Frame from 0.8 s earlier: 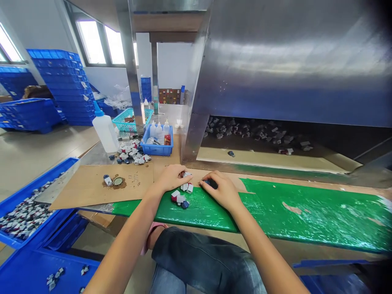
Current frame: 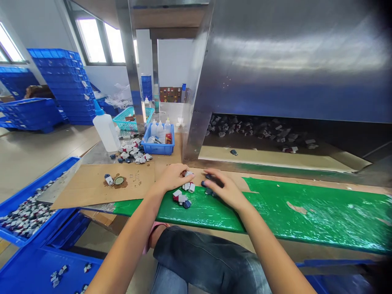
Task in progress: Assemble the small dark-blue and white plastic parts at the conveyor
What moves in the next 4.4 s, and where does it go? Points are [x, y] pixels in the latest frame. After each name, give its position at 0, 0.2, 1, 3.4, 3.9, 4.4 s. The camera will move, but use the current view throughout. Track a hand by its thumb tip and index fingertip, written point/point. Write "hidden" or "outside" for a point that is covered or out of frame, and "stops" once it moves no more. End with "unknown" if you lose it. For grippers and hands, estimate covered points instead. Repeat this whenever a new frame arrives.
handful of dark-blue plastic parts: [211, 183] [209, 188] [225, 190] hidden [207, 194] [226, 183]
right hand: [205, 181]/[204, 172] [198, 191]/[200, 186] [234, 166]/[226, 174] [198, 196]/[205, 196] [202, 193]/[209, 198] [219, 180]/[219, 186]

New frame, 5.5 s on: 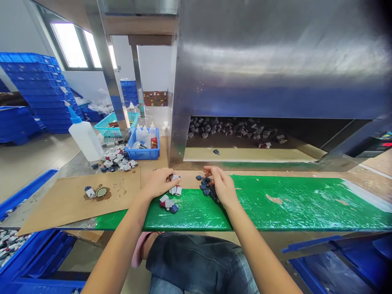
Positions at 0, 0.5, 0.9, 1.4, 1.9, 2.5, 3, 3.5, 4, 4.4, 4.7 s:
handful of dark-blue plastic parts: [207, 186] [201, 186] [210, 184] [210, 184] [203, 186] [222, 185] [211, 192] stops
right hand: [213, 167]/[204, 169] [189, 189]/[193, 185] [198, 179]/[207, 189] [211, 170]/[211, 180] [195, 184]/[199, 187] [225, 168]/[225, 174] [214, 166]/[204, 166] [220, 163]/[213, 170] [224, 163]/[215, 169] [218, 170]/[213, 173] [207, 179]/[202, 176]

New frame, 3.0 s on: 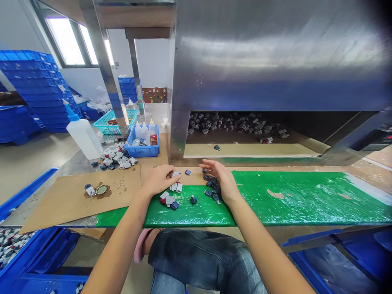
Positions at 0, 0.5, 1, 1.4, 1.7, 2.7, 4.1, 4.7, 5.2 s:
white, red and blue plastic piece: [175, 174] [175, 174] [176, 174] [176, 174] [176, 174] [176, 174] [188, 176] stops
small dark-blue plastic cap: hidden hidden hidden hidden hidden [214, 170] [193, 176] stops
left hand: [181, 176]/[175, 179] [180, 175]/[176, 178] [180, 175]/[175, 179] [180, 175]/[175, 179] [181, 175]/[176, 177] [181, 175]/[179, 176] [195, 182]/[194, 172] [187, 177]/[196, 170] [190, 177]/[194, 172]
right hand: [215, 162]/[204, 162] [221, 159]/[214, 165] [225, 158]/[216, 165] [219, 165]/[214, 169] [208, 176]/[203, 172] [214, 170]/[212, 166] [194, 176]/[194, 174] stops

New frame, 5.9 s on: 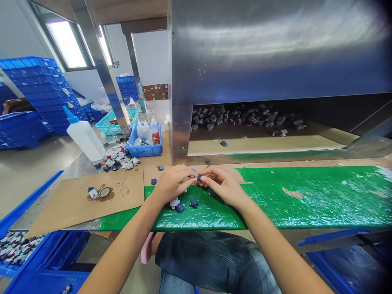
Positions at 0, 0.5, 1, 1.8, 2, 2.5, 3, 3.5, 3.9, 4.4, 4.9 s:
left hand: [196, 179]/[198, 177] [194, 177]/[196, 175] [192, 178]/[195, 178] [195, 173]/[193, 180] [197, 173]/[192, 185] [198, 173]/[192, 184] [196, 171]/[191, 185] [193, 175]/[200, 170] [195, 175]/[199, 175] [196, 178]/[198, 176] [193, 178]/[197, 177]
right hand: [200, 177]/[198, 175] [200, 177]/[198, 174] [199, 178]/[196, 175] [198, 179]/[195, 177] [198, 180]/[194, 178] [197, 180]/[193, 181] [198, 179]/[194, 179] [202, 174]/[200, 176] [202, 175]/[203, 185] [200, 177]/[194, 173] [200, 176]/[197, 175]

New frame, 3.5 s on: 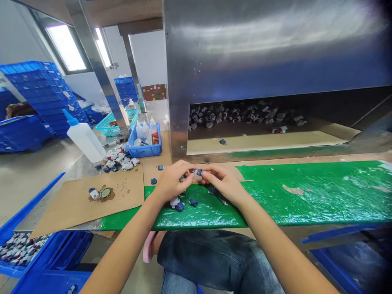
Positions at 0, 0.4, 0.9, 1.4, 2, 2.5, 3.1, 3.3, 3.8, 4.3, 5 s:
white, red and blue plastic piece: [192, 172] [192, 173] [191, 173] [191, 174] [190, 175] [189, 171] [179, 173] [181, 174] [183, 169] [183, 162] [183, 162]
small dark-blue plastic cap: [199, 172] [200, 174] [200, 173] [201, 172] [200, 173] [200, 172] [213, 162] [213, 163] [213, 162] [210, 164] [205, 168]
left hand: [192, 174]/[198, 169] [194, 174]/[198, 174] [195, 177]/[197, 174] [192, 177]/[195, 176] [190, 178]/[194, 177] [188, 169]/[191, 168] [187, 179]/[180, 171] [185, 177]/[181, 175] [182, 174]/[186, 167] [180, 172]/[176, 164] [178, 171]/[178, 164]
right hand: [201, 173]/[198, 175] [200, 174]/[202, 183] [199, 175]/[193, 172] [199, 174]/[196, 174] [197, 175]/[197, 177] [198, 174]/[194, 171] [208, 164]/[208, 161] [208, 164]/[208, 160] [208, 165]/[208, 161] [206, 166]/[205, 164] [202, 171]/[201, 170]

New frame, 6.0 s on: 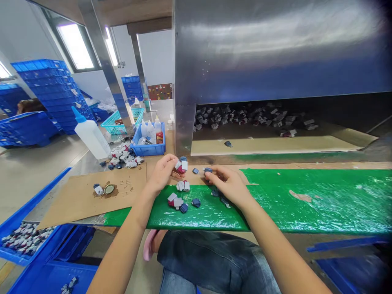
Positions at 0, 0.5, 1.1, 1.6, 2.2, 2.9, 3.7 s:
white, red and blue plastic piece: [181, 166] [191, 171] [194, 172] hidden hidden hidden hidden
bunch of white and red plastic parts: [178, 195] [178, 195] [178, 197] [197, 181] [198, 173] [199, 179] [196, 180]
small dark-blue plastic cap: [208, 170] [208, 171] [211, 168] [219, 166] [209, 170] [208, 173] [205, 174]
left hand: [179, 160]/[179, 164] [188, 174]/[184, 177] [184, 208]/[177, 193] [191, 189]/[203, 174] [194, 179]/[203, 165] [196, 182]/[205, 171] [194, 184]/[202, 172]
right hand: [205, 173]/[203, 172] [205, 174]/[203, 174] [208, 171]/[206, 169] [216, 168]/[211, 162] [206, 174]/[210, 171] [206, 178]/[211, 175] [207, 171]/[209, 175]

